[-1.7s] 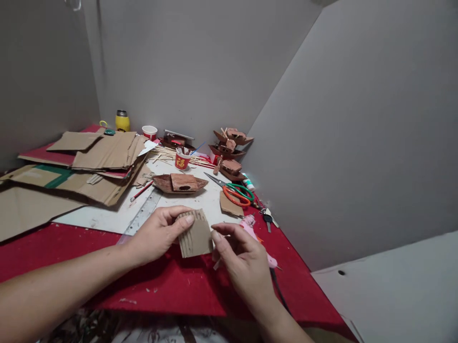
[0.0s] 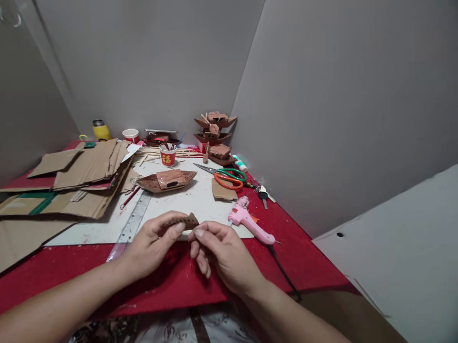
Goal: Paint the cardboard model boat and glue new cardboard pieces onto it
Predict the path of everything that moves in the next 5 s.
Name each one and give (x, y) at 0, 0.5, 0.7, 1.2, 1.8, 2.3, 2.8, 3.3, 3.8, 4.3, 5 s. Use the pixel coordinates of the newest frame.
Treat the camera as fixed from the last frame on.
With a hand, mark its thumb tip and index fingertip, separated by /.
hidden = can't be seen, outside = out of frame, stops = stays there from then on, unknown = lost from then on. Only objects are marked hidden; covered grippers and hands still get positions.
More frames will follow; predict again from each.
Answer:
small corrugated cardboard piece: (185, 225) (180, 231) (178, 231) (182, 244) (182, 245) (184, 247) (183, 244) (182, 240) (189, 239) (194, 238) (193, 237)
left hand: (185, 227)/(194, 223) (188, 237)/(195, 238) (188, 237)/(196, 233) (183, 248)/(204, 233) (181, 250)/(202, 234) (186, 253)/(205, 234) (184, 253)/(201, 233) (186, 247)/(201, 231) (186, 255)/(204, 225) (188, 248)/(198, 247) (184, 249)/(180, 262)
right hand: (196, 226)/(196, 237) (192, 233)/(195, 237) (197, 234)/(195, 235) (203, 237)/(197, 249) (203, 238)/(197, 248) (202, 235)/(201, 246) (198, 231)/(197, 245) (195, 232)/(194, 249) (199, 226)/(196, 245) (189, 249)/(199, 272) (190, 250)/(196, 271)

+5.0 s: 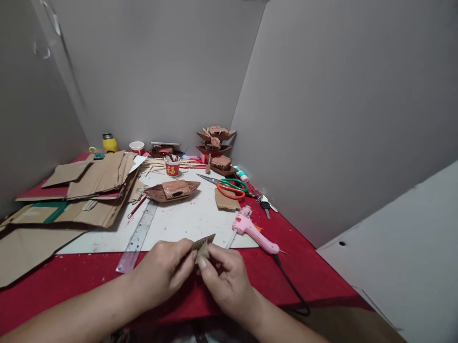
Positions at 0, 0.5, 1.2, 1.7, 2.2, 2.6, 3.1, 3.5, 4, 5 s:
small corrugated cardboard piece: (201, 244) (191, 233) (183, 218) (193, 229) (180, 210) (175, 219) (173, 223) (172, 215) (204, 185) (182, 204)
brown painted cardboard model boat: (172, 191) (172, 191) (172, 191) (172, 191) (172, 191) (172, 191) (172, 191) (172, 191) (170, 193) (179, 199)
left hand: (193, 256)/(189, 269) (185, 233)/(182, 242) (179, 215)/(182, 213) (191, 237)/(195, 227) (169, 202)/(184, 213) (181, 218)/(179, 213) (180, 221)/(174, 214) (179, 217)/(175, 215) (150, 184)/(151, 184) (173, 201)/(173, 198)
right hand: (199, 256)/(205, 277) (204, 265)/(206, 289) (205, 268)/(197, 264) (197, 233)/(198, 243) (197, 221)/(187, 215) (213, 193)/(208, 183) (224, 189)/(224, 184) (193, 203)/(189, 195) (216, 193)/(208, 194) (196, 200)/(193, 185)

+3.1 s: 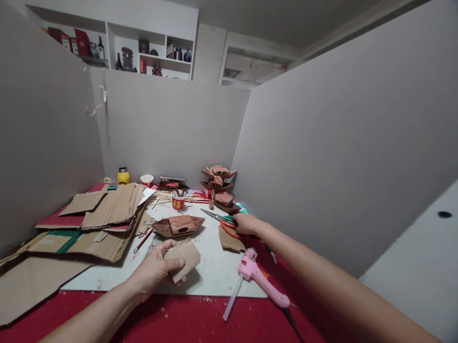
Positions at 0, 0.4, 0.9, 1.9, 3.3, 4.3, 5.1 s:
small corrugated cardboard piece: (183, 260) (182, 251) (213, 224) (192, 240) (189, 243) (193, 246) (189, 242)
brown painted cardboard model boat: (179, 227) (179, 227) (179, 227) (189, 240) stops
left hand: (190, 259)/(184, 250) (189, 254)/(184, 252) (163, 217)/(163, 217) (185, 237)/(183, 233) (178, 240)/(180, 240) (189, 244)/(189, 247) (178, 233)/(181, 244)
right hand: (230, 227)/(230, 222) (202, 240)/(197, 231) (224, 233)/(216, 233) (205, 237)/(202, 222) (200, 244)/(197, 244) (204, 240)/(203, 238) (199, 238)/(193, 233)

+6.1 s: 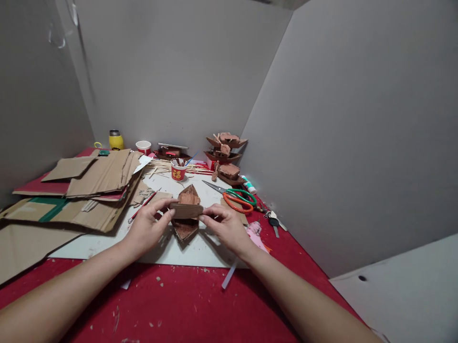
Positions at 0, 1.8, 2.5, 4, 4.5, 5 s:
small corrugated cardboard piece: (186, 212) (158, 206) (161, 215) (194, 278) (199, 309) (195, 316)
scissors with orange and green handles: (235, 196) hidden (207, 243) hidden (256, 325) (274, 334)
small triangular cardboard scrap: hidden hidden hidden (218, 253) (211, 305) (211, 305)
left hand: (174, 211)/(178, 203) (164, 200)/(169, 191) (169, 209)/(174, 198) (207, 281)/(210, 280) (216, 320)/(218, 321) (219, 340)/(209, 313)

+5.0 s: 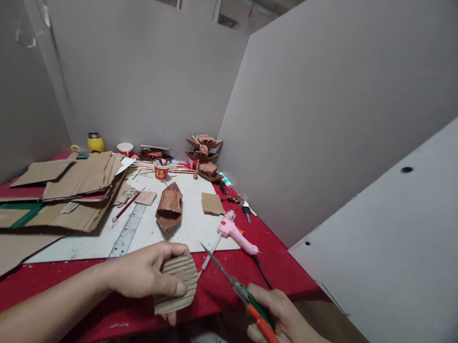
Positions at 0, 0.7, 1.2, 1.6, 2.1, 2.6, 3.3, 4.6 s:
small corrugated cardboard piece: (176, 283) (188, 250) (173, 234) (167, 245) (169, 239) (170, 242) (171, 250) (219, 259)
scissors with orange and green handles: (243, 294) (239, 233) (218, 252) (233, 250) (215, 251) (215, 259) (216, 269) (265, 252)
left hand: (195, 294)/(189, 281) (184, 251)/(180, 241) (176, 224)/(179, 230) (173, 233)/(174, 238) (180, 233)/(183, 233) (179, 233)/(182, 239) (182, 240)/(184, 249) (176, 232)/(181, 233)
right hand: (244, 324)/(252, 320) (205, 250)/(215, 249) (201, 269)/(211, 266) (229, 275)/(228, 257) (217, 275)/(228, 267) (216, 285)/(227, 280) (212, 294)/(219, 292) (223, 260)/(227, 252)

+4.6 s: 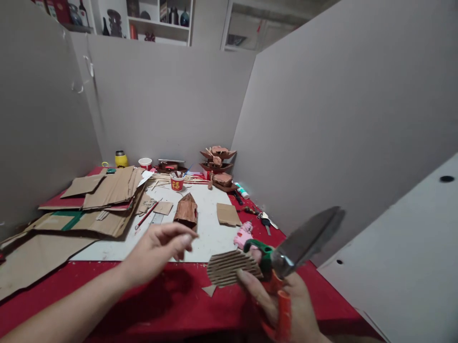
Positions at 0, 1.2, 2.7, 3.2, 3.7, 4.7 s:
small corrugated cardboard piece: (233, 268) (265, 288) hidden (262, 291) (265, 290) (270, 291)
brown painted cardboard model boat: (186, 212) (186, 212) (192, 193) (195, 198) (195, 211) (211, 220)
scissors with orange and green handles: (281, 264) (303, 288) hidden (292, 283) (295, 283) (302, 285)
small triangular cardboard scrap: (209, 290) outside hidden hidden hidden hidden
left hand: (193, 238)/(196, 240) (215, 333)/(208, 337) (182, 171)/(186, 166) (177, 167)/(178, 164) (176, 194)/(173, 192) (164, 318)/(154, 328)
right hand: (237, 269)/(242, 262) (268, 290)/(274, 278) unknown

